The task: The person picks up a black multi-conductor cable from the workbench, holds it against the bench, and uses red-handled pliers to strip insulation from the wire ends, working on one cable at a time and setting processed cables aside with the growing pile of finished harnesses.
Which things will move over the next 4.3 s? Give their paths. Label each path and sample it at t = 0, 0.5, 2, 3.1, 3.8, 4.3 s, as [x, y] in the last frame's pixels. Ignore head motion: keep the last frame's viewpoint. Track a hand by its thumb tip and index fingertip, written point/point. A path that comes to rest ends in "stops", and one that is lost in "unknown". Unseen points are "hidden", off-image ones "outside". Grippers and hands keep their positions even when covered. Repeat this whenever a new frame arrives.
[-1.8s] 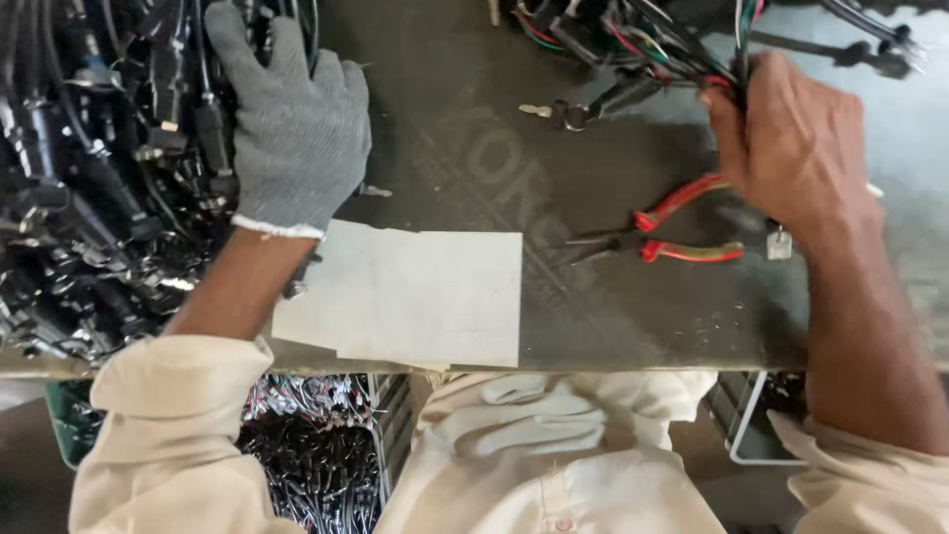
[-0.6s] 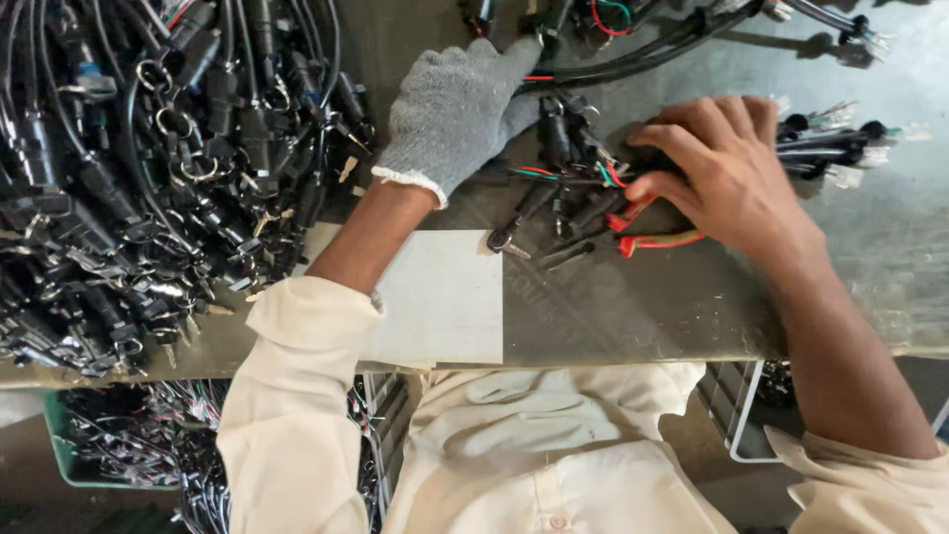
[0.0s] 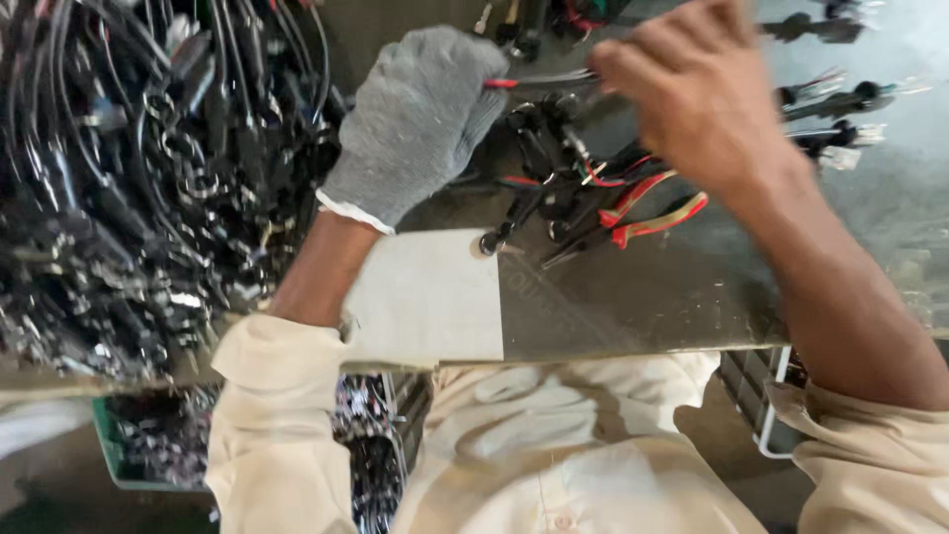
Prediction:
black cable with key switch: [564, 82] [654, 156] [715, 476] [413, 298] [477, 239] [450, 334]
black cable with key switch: [564, 73] [638, 132] [614, 203] stops
left hand: [496, 105]/[491, 75] [584, 186]/[566, 147] [681, 491]/[685, 467] [558, 345]/[532, 315] [571, 337]/[557, 288] [570, 412]/[590, 370]
right hand: [646, 89]/[617, 73] [749, 144]/[738, 135] outside/[747, 443] [600, 325]/[575, 295] [572, 318]/[571, 318] [573, 386]/[543, 370]

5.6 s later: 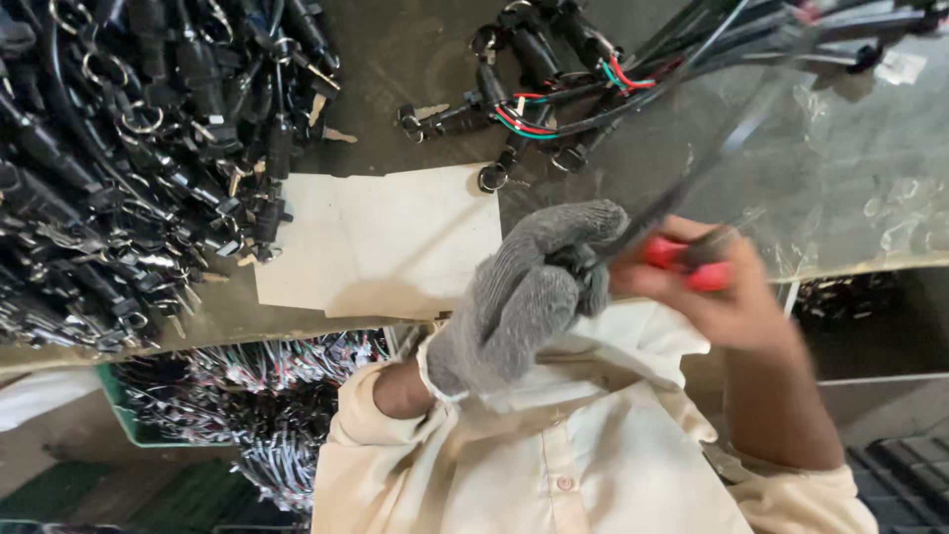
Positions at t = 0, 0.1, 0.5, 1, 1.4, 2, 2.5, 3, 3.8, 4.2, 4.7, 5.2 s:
red-handled pliers: [685, 261] [633, 234] [620, 260] [611, 267] [612, 265] [627, 271] [669, 175] stops
black cable with key switch: [675, 196] [716, 212] [655, 215] [662, 167] [679, 157] [708, 253] hidden hidden hidden hidden hidden hidden
black cable with key switch: [652, 92] [652, 92] [652, 92] [652, 92] [652, 92] [652, 92] [652, 92] [652, 92] [667, 98] [631, 78] [481, 402] [448, 238]
left hand: [562, 285]/[595, 225] [566, 296]/[594, 233] [546, 339]/[561, 252] [554, 306]/[543, 241] [554, 276]/[553, 204] [581, 335]/[590, 241] [375, 170]/[324, 84] [547, 154]/[530, 70] [544, 151]/[536, 75] [569, 191]/[540, 165] [505, 266]/[523, 251] [517, 293]/[549, 274]
right hand: [625, 279]/[643, 227] [604, 269]/[618, 224] [571, 259]/[610, 229] [583, 267]/[603, 242] [597, 275]/[612, 235] [559, 269]/[599, 245] [632, 209]/[689, 167] unknown

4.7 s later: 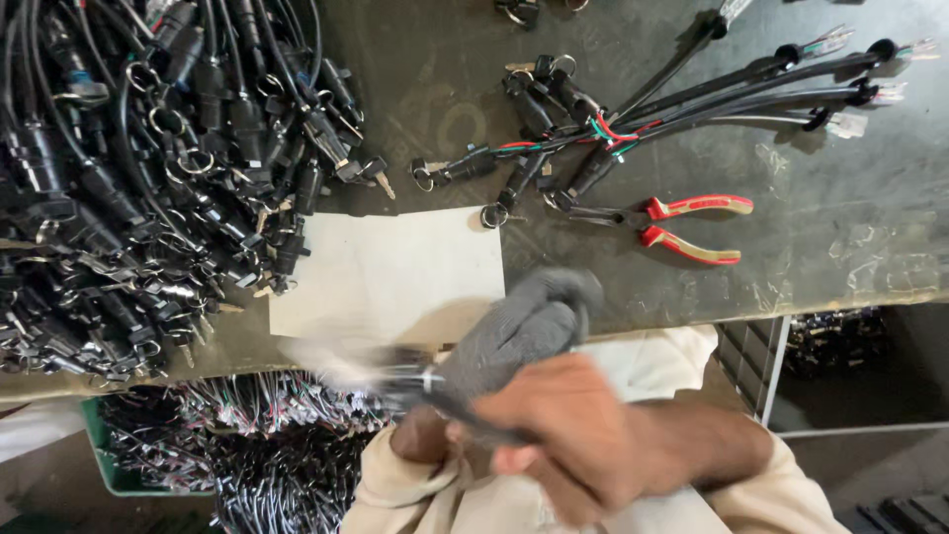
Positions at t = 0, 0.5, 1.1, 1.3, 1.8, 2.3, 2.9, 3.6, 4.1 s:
black cable with key switch: [482, 423] [466, 274] [585, 306] [536, 177] [431, 259] [444, 228] [502, 197] [545, 168] [567, 151]
left hand: [503, 304]/[520, 291] [516, 322]/[544, 307] [566, 342]/[601, 315] [542, 281]/[569, 243] [556, 282]/[535, 256] [574, 284]/[545, 226] [581, 299]/[585, 256] [576, 270]/[586, 246] [529, 255]/[545, 231]
right hand: [507, 439]/[493, 422] [587, 326]/[587, 297] [787, 241]/[787, 208] [575, 268]/[549, 234] [587, 294]/[582, 235] [586, 283]/[586, 239] [583, 292]/[562, 291] [592, 297]/[570, 251] [645, 255]/[696, 206]

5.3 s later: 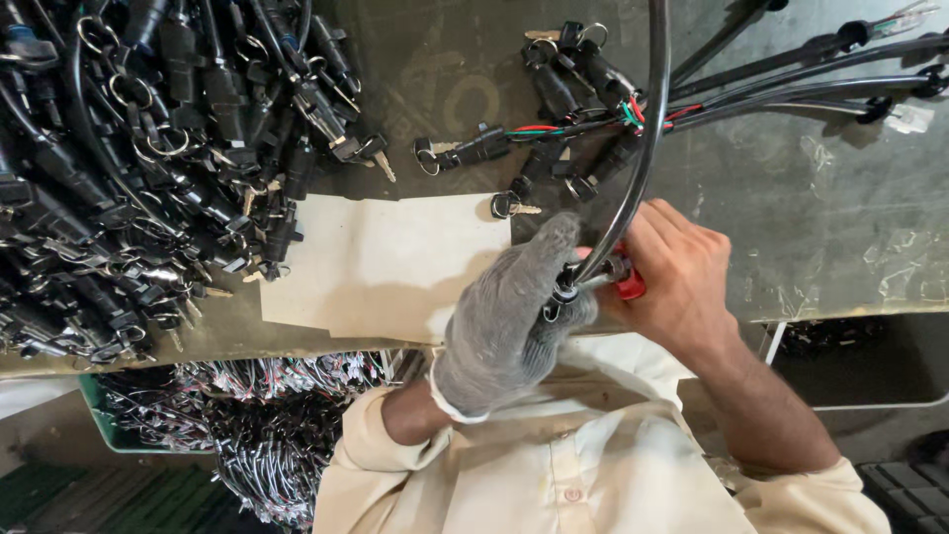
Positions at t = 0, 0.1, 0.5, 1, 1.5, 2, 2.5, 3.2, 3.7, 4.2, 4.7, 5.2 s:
red-handled pliers: [624, 274] [624, 275] [609, 273] [620, 280] [614, 283] [632, 238] [685, 222] [696, 222] stops
black cable with key switch: [649, 148] [672, 145] [672, 145] [696, 266] [701, 227] [556, 126] [387, 8] stops
black cable with key switch: hidden hidden hidden hidden hidden hidden [722, 87] [733, 166] [523, 390] [465, 284] [731, 436] [575, 165]
left hand: [583, 309]/[563, 228] [581, 307]/[563, 228] [552, 279]/[551, 223] [576, 350]/[595, 253] [568, 317]/[574, 229] [513, 196]/[476, 111] [605, 156]/[650, 77] [581, 340]/[591, 302] [570, 292]/[576, 268] [532, 352]/[543, 331] [688, 443]/[700, 432] [583, 277]/[590, 241]
right hand: [584, 269]/[609, 236] [592, 278]/[616, 243] [586, 278]/[615, 257] [554, 268]/[598, 247] [583, 271]/[610, 252] [572, 260]/[642, 197] [627, 228]/[699, 191] [696, 246]/[629, 265] [591, 437]/[568, 417] [573, 357]/[589, 316] outside/[941, 517] [621, 298]/[597, 229]

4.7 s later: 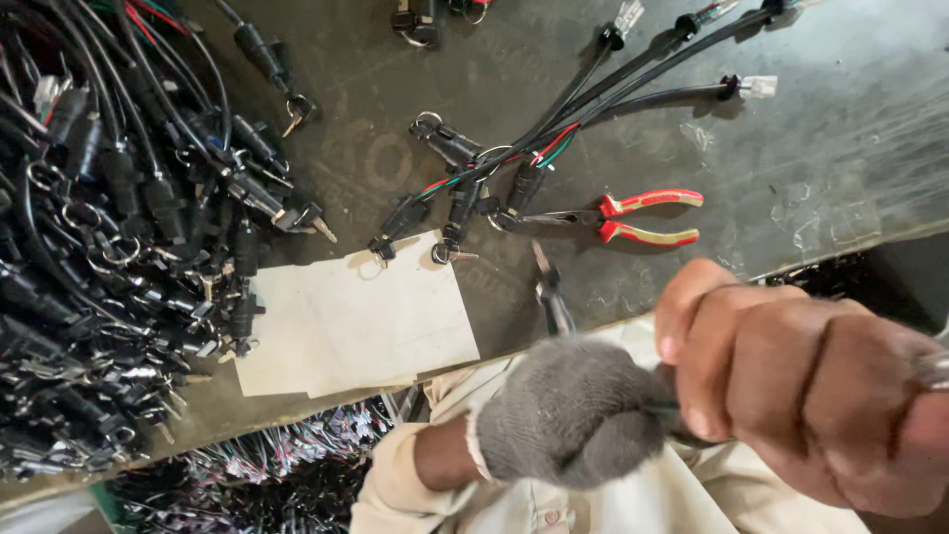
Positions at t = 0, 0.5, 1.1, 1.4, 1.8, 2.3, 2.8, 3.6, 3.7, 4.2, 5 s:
black cable with key switch: [660, 408] [476, 193] [375, 287] [383, 319] [384, 357] [370, 396] [473, 269] hidden hidden hidden hidden
left hand: [640, 425]/[650, 412] [503, 290]/[506, 256] [537, 312]/[509, 274] [532, 332]/[500, 304] [526, 345]/[501, 330] [507, 365]/[510, 357] [540, 319]/[518, 276] [443, 216]/[420, 171] [442, 218]/[421, 173] [447, 218]/[421, 175] [442, 218]/[407, 191]
right hand: [904, 380]/[830, 439] [546, 302]/[519, 244] [554, 289]/[537, 257] [553, 299]/[540, 262] [556, 316]/[531, 270] [551, 319]/[527, 274] [567, 325]/[562, 275] [846, 175]/[835, 198] [832, 196]/[824, 220] [699, 385]/[703, 380] [583, 482]/[617, 483]

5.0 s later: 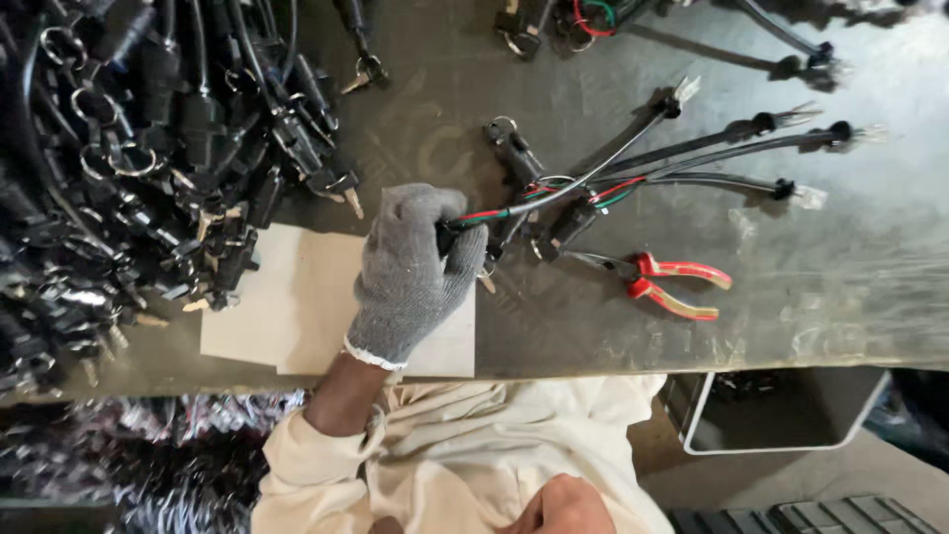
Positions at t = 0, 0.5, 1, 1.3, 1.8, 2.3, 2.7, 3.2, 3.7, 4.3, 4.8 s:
black cable with key switch: [578, 182] [569, 178] [560, 176] [563, 168] [576, 168] [712, 322] [595, 366] [459, 313] [665, 433] [607, 262] [440, 221]
left hand: [480, 231]/[457, 195] [480, 241]/[465, 218] [487, 248]/[474, 229] [482, 239]/[468, 222] [509, 302]/[526, 277] [607, 416]/[611, 359] [609, 319]/[601, 292] [489, 349]/[518, 315] [628, 486]/[621, 421] [542, 329]/[586, 325] [522, 293]/[529, 256]
right hand: [522, 518]/[556, 526] [740, 474]/[728, 484] [596, 491]/[552, 473] [624, 503]/[597, 503] [629, 413]/[613, 391] [776, 321]/[693, 352] [612, 430]/[568, 401] [522, 350]/[550, 335] [938, 363]/[823, 433] outside/[700, 513] outside/[649, 495]

